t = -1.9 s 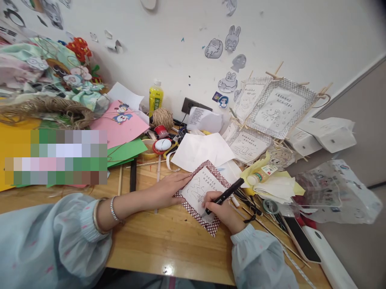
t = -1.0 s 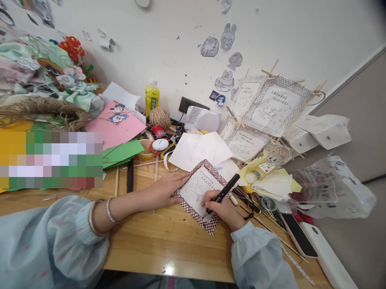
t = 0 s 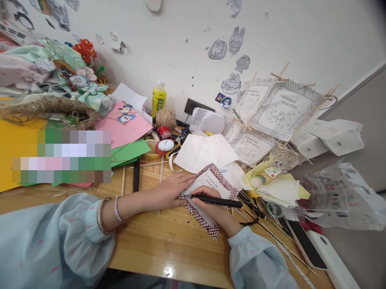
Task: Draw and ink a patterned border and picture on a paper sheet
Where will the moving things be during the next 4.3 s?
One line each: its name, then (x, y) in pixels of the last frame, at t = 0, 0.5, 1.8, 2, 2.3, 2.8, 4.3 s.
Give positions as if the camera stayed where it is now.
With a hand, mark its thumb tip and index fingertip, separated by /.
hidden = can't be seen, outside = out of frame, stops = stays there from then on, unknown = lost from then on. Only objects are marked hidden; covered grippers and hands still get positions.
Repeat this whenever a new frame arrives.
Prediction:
black marker: (215, 201) (218, 201) (225, 199) (226, 198) (227, 198) stops
right hand: (193, 199)/(191, 197) (195, 198)/(193, 200) (201, 199)/(204, 205) (202, 199)/(206, 206) (203, 200)/(207, 206) (204, 202)/(210, 208) (212, 212)/(216, 214)

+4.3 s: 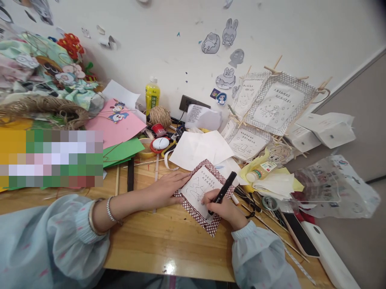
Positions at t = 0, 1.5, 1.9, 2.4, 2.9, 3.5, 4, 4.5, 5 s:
paper sheet with red crosshatched border: (204, 194) (183, 190) (182, 192) (181, 192) (181, 192) (181, 192) (181, 192) (181, 192) (175, 200)
black marker: (223, 191) (247, 201) (227, 205) (227, 208) (228, 205) (229, 202) (230, 200) (231, 199) (235, 199)
right hand: (209, 208)/(212, 210) (222, 186)/(220, 183) (202, 205)/(206, 214) (201, 208)/(205, 218) (202, 203)/(206, 213) (204, 200)/(207, 210) (206, 196)/(209, 205) (207, 194)/(209, 203) (210, 190)/(211, 199)

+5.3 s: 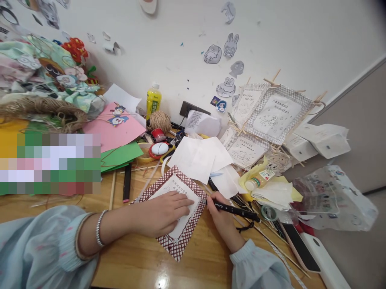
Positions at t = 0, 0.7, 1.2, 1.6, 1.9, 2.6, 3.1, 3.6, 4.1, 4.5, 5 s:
black marker: (234, 210) (229, 213) (230, 214) (230, 215) (230, 217) (233, 218) (221, 228) (224, 227) (225, 223) (226, 220) (228, 217)
left hand: (177, 222)/(189, 218) (175, 220)/(187, 217) (174, 220)/(188, 218) (175, 221)/(188, 218) (176, 220)/(188, 218) (177, 223)/(189, 218) (180, 240)/(194, 207) stops
right hand: (209, 198)/(209, 206) (205, 200)/(206, 209) (204, 202)/(204, 211) (203, 205)/(203, 214) (202, 208)/(202, 216) (203, 209)/(202, 217) (191, 227)/(193, 238) (194, 223)/(195, 234) (197, 217)/(196, 226) (198, 213)/(198, 223) (200, 209)/(200, 218)

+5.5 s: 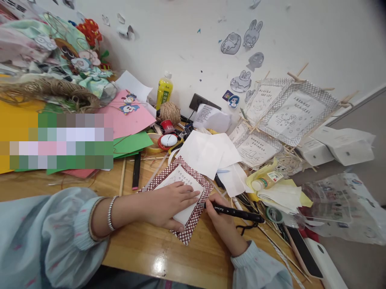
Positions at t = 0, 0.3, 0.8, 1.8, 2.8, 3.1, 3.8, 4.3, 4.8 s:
paper sheet with red crosshatched border: (179, 197) (179, 197) (179, 197) (179, 197) (179, 197) (179, 197) (175, 200) (189, 198) (210, 193)
black marker: (235, 212) (235, 211) (236, 211) (233, 211) (234, 209) (237, 206) (212, 211) (230, 208) (243, 186)
left hand: (186, 230)/(201, 201) (186, 230)/(201, 200) (186, 231)/(201, 201) (186, 232)/(202, 201) (186, 232)/(201, 204) (187, 231)/(202, 202) (175, 173)/(181, 161) (181, 168)/(184, 157) unknown
right hand: (207, 201)/(207, 210) (208, 199)/(208, 209) (210, 195)/(210, 205) (211, 191)/(209, 194) (210, 193)/(209, 198) (214, 191)/(212, 197) (210, 191)/(206, 185) (227, 184)/(227, 178) (237, 169)/(234, 162)

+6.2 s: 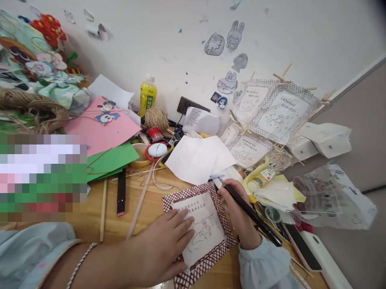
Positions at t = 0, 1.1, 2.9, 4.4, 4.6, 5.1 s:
paper sheet with red crosshatched border: (199, 230) (178, 230) (194, 229) stops
black marker: (249, 211) (216, 189) (227, 189) hidden hidden (287, 247)
black marker with blue end: hidden hidden hidden (177, 127) (178, 126) (207, 176)
left hand: (190, 268)/(195, 236) (169, 190)/(172, 185) (150, 128)/(152, 121) (178, 141)/(180, 136) (179, 135)/(181, 128) (181, 170)/(181, 167)
right hand: (222, 188)/(223, 184) (236, 183)/(231, 180) (240, 191)/(234, 193) (199, 199)/(198, 198) (203, 198)/(200, 199) (224, 206)/(209, 183)

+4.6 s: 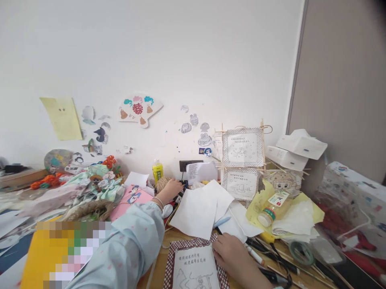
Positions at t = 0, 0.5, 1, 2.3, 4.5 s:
black marker with blue end: (181, 184) (197, 221) (219, 244) (239, 235) outside
left hand: (183, 191)/(184, 185) (174, 222)/(175, 219) (198, 247)/(197, 241) (227, 241)/(227, 245) (172, 265)/(178, 258)
right hand: (217, 251)/(215, 253) (211, 246)/(205, 228) (218, 253)/(215, 241) (228, 226)/(232, 239) outside

